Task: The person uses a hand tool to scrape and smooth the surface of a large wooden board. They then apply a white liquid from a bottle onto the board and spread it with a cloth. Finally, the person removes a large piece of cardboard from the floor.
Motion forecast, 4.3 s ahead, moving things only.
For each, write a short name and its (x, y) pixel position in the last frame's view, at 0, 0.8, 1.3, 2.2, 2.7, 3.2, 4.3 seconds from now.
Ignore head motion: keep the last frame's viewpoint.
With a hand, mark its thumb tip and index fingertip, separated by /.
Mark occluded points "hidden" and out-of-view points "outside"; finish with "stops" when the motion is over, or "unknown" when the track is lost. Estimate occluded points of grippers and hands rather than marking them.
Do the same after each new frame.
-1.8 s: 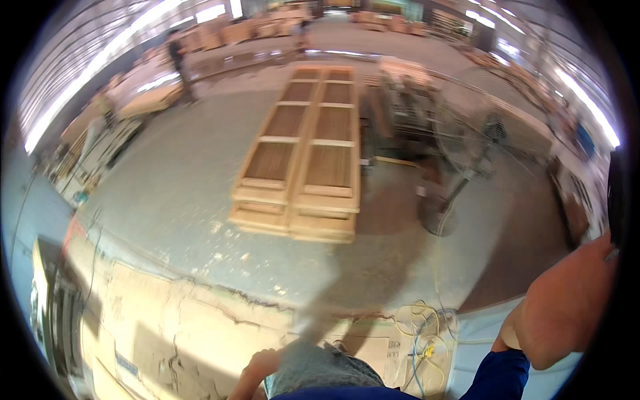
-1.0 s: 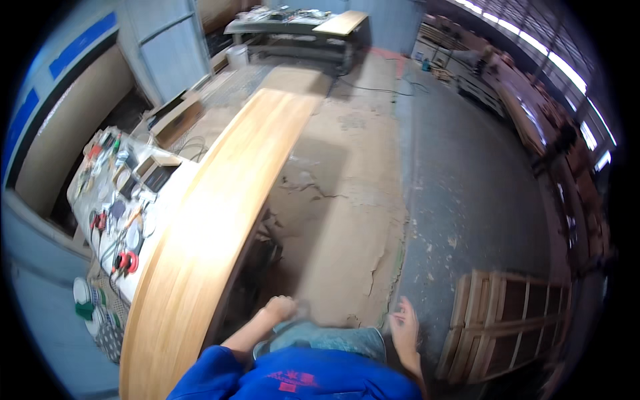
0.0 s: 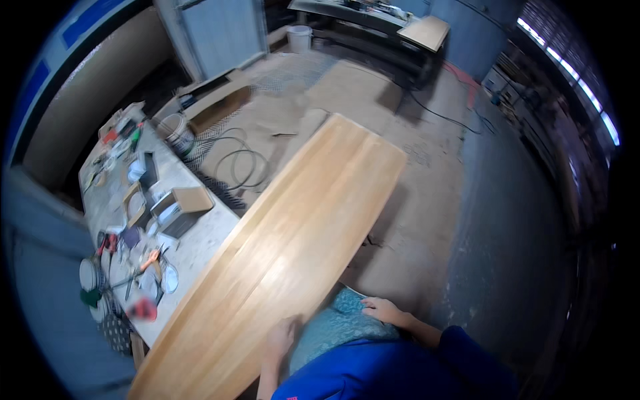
large cardboard sheet with a cross drawing: (420, 185) (420, 185) (420, 185) (420, 185) (420, 185) (420, 185) (400, 172)
left hand: (293, 326)/(297, 317) (367, 299)/(363, 297) (419, 275)/(415, 281) (414, 148)/(410, 151) (390, 103)/(391, 107) (359, 97)/(357, 101) (362, 145)/(358, 147)
right hand: (361, 313)/(362, 302) (434, 302)/(436, 310) (450, 291)/(456, 301) (445, 135)/(444, 137) (414, 115)/(414, 118) (364, 97)/(370, 102) (349, 112)/(353, 123)

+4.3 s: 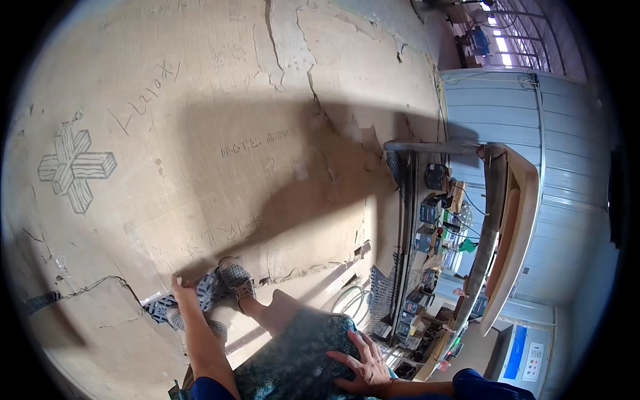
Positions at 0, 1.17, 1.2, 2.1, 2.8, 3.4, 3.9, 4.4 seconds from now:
large cardboard sheet with a cross drawing: (155, 160) outside outside outside (443, 24) (458, 42) (461, 88) (435, 89)

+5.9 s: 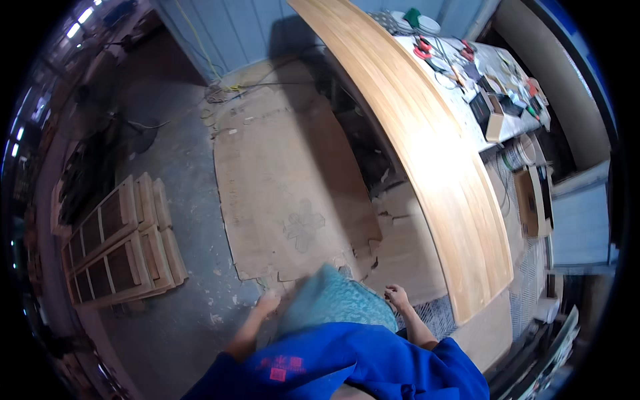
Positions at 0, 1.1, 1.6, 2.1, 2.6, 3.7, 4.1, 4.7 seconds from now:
left hand: (278, 296)/(278, 290) (289, 218)/(291, 217) (274, 148)/(275, 151) (225, 92)/(227, 95) (241, 58)/(243, 60) (231, 51)/(232, 54) (264, 36)/(267, 39) (288, 30)/(292, 33)
right hand: (385, 289)/(385, 286) (374, 179)/(375, 178) (349, 79)/(347, 68) (345, 75)/(355, 64) (330, 66)/(348, 56) (327, 60)/(344, 53) (311, 56)/(327, 55) (241, 89)/(243, 97)

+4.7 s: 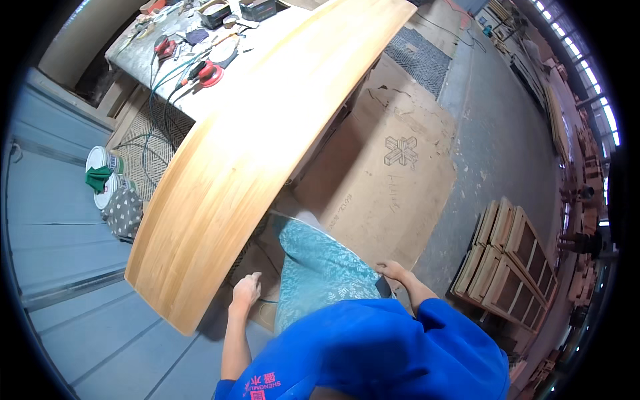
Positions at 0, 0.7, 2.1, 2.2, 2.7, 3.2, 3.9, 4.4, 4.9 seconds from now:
left hand: (259, 283)/(258, 274) (288, 254)/(289, 246) (407, 50)/(408, 52) (414, 47)/(414, 50) (428, 30)/(427, 33) (413, 0)/(411, 1) outside outside outside
right hand: (376, 270)/(377, 264) (384, 256)/(383, 255) (446, 103)/(443, 106) (446, 103)/(444, 106) (468, 69)/(468, 72) (447, 31)/(445, 33) outside outside outside

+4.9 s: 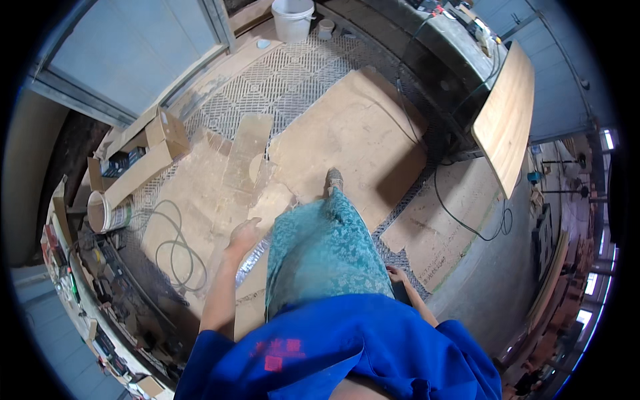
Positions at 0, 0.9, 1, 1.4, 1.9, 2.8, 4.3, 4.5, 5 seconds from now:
narrow taped cardboard strip: (244, 165) (244, 165) (244, 165) (239, 184) (259, 169) (311, 189) (345, 171) (345, 171) hidden
torn cardboard sheet with shiny tape: (190, 210) (190, 210) (190, 210) (190, 210) (190, 210) (190, 210) (255, 178) (273, 169) (320, 164)
left hand: (257, 229)/(258, 222) (252, 258)/(252, 257) (248, 252)/(244, 252) (229, 241)/(230, 245) (265, 222)/(265, 220) (284, 236)/(284, 232) (283, 199)/(285, 194) (269, 203)/(270, 194) (251, 220)/(250, 211)
right hand: (384, 272)/(383, 267) (323, 226)/(322, 229) (314, 219)/(314, 222) (309, 207)/(305, 208) (300, 204)/(297, 207) (348, 157)/(349, 155) (291, 173)/(291, 170) (325, 163)/(325, 161) (385, 174)/(393, 173)

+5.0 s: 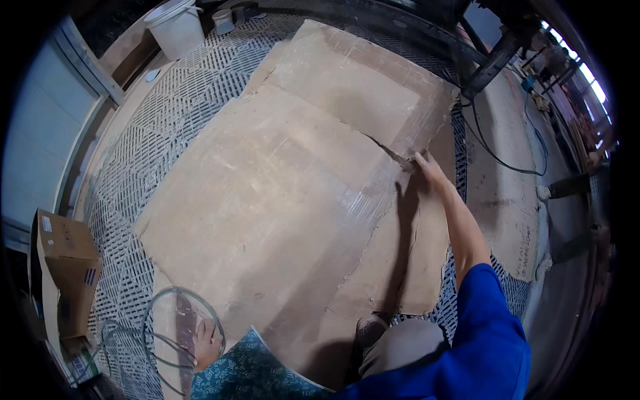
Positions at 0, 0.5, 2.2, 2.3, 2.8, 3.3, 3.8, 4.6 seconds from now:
torn cardboard sheet with shiny tape: (295, 190) (279, 212) (305, 171) (295, 183) (304, 190) (319, 163) (309, 111) (286, 91)
large plain cardboard sheet with rounded corners: (400, 255) (415, 207) (417, 176) (420, 178) (420, 183) (418, 187) (401, 138) (378, 105)
left hand: (219, 337)/(210, 322) (217, 318)/(217, 320) (279, 212)/(285, 212) (286, 229)/(289, 231) (297, 274)/(300, 276) (281, 254)/(283, 253) (273, 159)/(275, 159) (286, 177)/(266, 161)
right hand: (415, 154)/(423, 150) (430, 254)/(447, 250) (446, 263)/(435, 261) (450, 268)/(439, 265) (393, 279)/(388, 277) (384, 256)/(374, 255) (369, 167)/(363, 165) (356, 143)/(363, 137)

